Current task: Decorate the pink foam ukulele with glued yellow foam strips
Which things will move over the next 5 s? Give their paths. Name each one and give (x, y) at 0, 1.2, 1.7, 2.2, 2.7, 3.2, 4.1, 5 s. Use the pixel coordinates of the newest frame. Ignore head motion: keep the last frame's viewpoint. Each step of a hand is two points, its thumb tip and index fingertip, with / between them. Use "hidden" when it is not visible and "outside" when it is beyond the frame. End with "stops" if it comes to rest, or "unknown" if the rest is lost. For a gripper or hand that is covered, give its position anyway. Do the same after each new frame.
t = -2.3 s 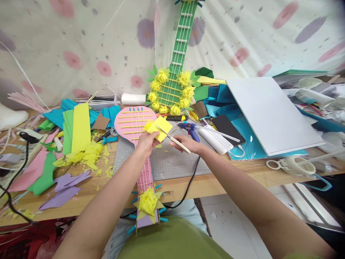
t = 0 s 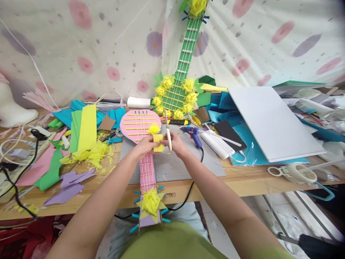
white-handled scissors: (168, 132) (173, 142) (173, 141) (163, 141) (152, 138) stops
yellow foam piece: (158, 142) (160, 132) (159, 133) (147, 133) (138, 133) stops
left hand: (163, 144)/(163, 139) (161, 132)/(159, 132) (161, 134)/(159, 134) (148, 134)/(148, 134) (137, 133)/(138, 134) (135, 134)/(134, 134) (137, 135)/(135, 135) (138, 136)/(135, 136)
right hand: (158, 141)/(166, 136) (174, 149)/(177, 152) (171, 150)/(178, 149) (158, 147)/(167, 147) (148, 144)/(159, 146) (150, 138)/(156, 147) (154, 136)/(158, 148) (155, 139)/(159, 148)

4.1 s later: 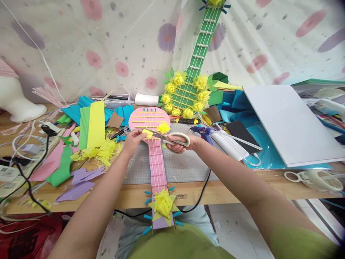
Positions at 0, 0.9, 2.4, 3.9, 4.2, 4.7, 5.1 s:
white-handled scissors: (167, 139) (167, 139) (177, 124) (175, 121) (174, 121) (173, 122) (176, 120)
yellow foam piece: (148, 134) (148, 134) (159, 130) (161, 126) stops
left hand: (148, 134)/(146, 134) (149, 135)/(146, 135) (154, 131)/(147, 127) (157, 128)/(155, 125) stops
right hand: (166, 135)/(170, 147) (168, 139)/(170, 147) (165, 130)/(170, 128) (163, 129)/(171, 125) (163, 129)/(171, 125) (162, 129)/(170, 125) (163, 126)/(171, 125)

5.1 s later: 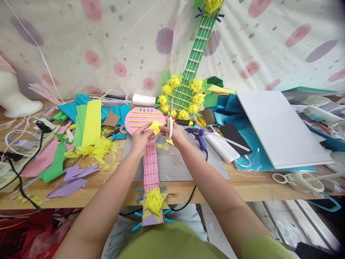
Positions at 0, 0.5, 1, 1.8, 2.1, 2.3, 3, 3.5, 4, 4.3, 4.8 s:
white-handled scissors: (170, 121) (170, 120) (169, 122) (169, 122) (170, 130) (170, 139) (178, 138) (192, 138) (196, 140) (192, 139) (189, 139)
yellow foam piece: (155, 127) (156, 128) (155, 127) (156, 127) (152, 124) (154, 124) (164, 127) (177, 127) (182, 130) (179, 131) (177, 132)
left hand: (154, 129)/(152, 123) (154, 130)/(152, 124) (153, 129)/(152, 124) (156, 129)/(155, 127) (153, 127)/(150, 126) (153, 127)/(152, 126) (163, 130)/(162, 128) (176, 129)/(175, 128) (181, 132)/(181, 130) (178, 132)/(176, 129) (176, 131)/(175, 128)
right hand: (157, 126)/(166, 125) (157, 126)/(165, 124) (156, 130)/(164, 127) (156, 129)/(165, 126) (162, 135)/(168, 136) (166, 148)/(172, 147) (175, 144)/(178, 148) (189, 140)/(189, 147) (191, 141)/(195, 148) (186, 141)/(193, 147) (180, 138)/(189, 146)

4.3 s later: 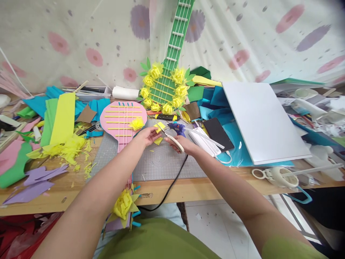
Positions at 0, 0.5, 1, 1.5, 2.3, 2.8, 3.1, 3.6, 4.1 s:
white-handled scissors: (170, 137) (167, 136) (167, 131) (148, 141) (147, 141) (147, 140) (147, 140) (146, 143) (149, 142)
yellow foam piece: (160, 127) (158, 128) (153, 127) (134, 124) (135, 125) (135, 125) stops
left hand: (158, 129)/(157, 126) (156, 128)/(156, 125) (153, 127)/(151, 126) (136, 125)/(133, 123) (135, 127)/(133, 125) (133, 127)/(132, 126) (133, 128)/(132, 126) (131, 131)/(131, 130) (138, 133)/(138, 132)
right hand: (163, 139)/(171, 145) (158, 136)/(168, 144) (160, 131)/(164, 138) (139, 145)/(147, 146) (138, 144)/(149, 147) (139, 145)/(149, 147) (140, 146)/(150, 146) (139, 151)/(149, 151) (141, 150)/(151, 149)

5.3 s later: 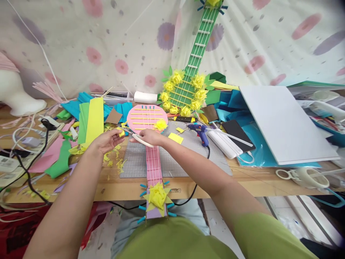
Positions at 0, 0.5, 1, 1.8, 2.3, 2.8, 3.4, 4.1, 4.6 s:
white-handled scissors: (137, 137) (134, 132) (142, 121) (143, 121) (142, 136) (142, 134) (141, 136) (133, 137) (135, 138)
yellow foam piece: (121, 132) (122, 134) (128, 127) (125, 127) (125, 123) (125, 124) (123, 125) (114, 128) (119, 129)
left hand: (122, 132)/(122, 130) (125, 135)/(123, 133) (126, 130)/(127, 127) (128, 128)/(126, 128) (127, 125)/(126, 123) (128, 125)/(127, 125) (126, 126)/(124, 127) (117, 130)/(115, 130) (121, 131)/(120, 132)
right hand: (129, 142)/(143, 142) (123, 128)/(124, 135) (130, 126)/(138, 124) (134, 127)/(142, 126) (136, 146)/(145, 138) (134, 140)/(144, 139) (135, 143)/(145, 141) (127, 144)/(138, 145) (128, 144)/(139, 144)

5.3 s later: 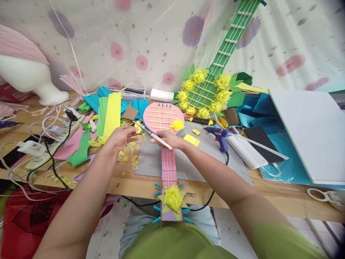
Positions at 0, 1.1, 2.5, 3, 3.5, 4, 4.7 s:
white-handled scissors: (154, 135) (155, 135) (159, 133) (160, 136) (159, 135) (158, 130) (158, 135)
left hand: (140, 129)/(138, 129) (142, 126)/(140, 126) (144, 129)/(141, 129) stops
right hand: (148, 142)/(158, 141) (148, 140)/(159, 141) (153, 140)/(161, 139) (154, 143)/(162, 139) (153, 142)/(163, 140) (151, 134)/(160, 137) (153, 143)/(161, 137)

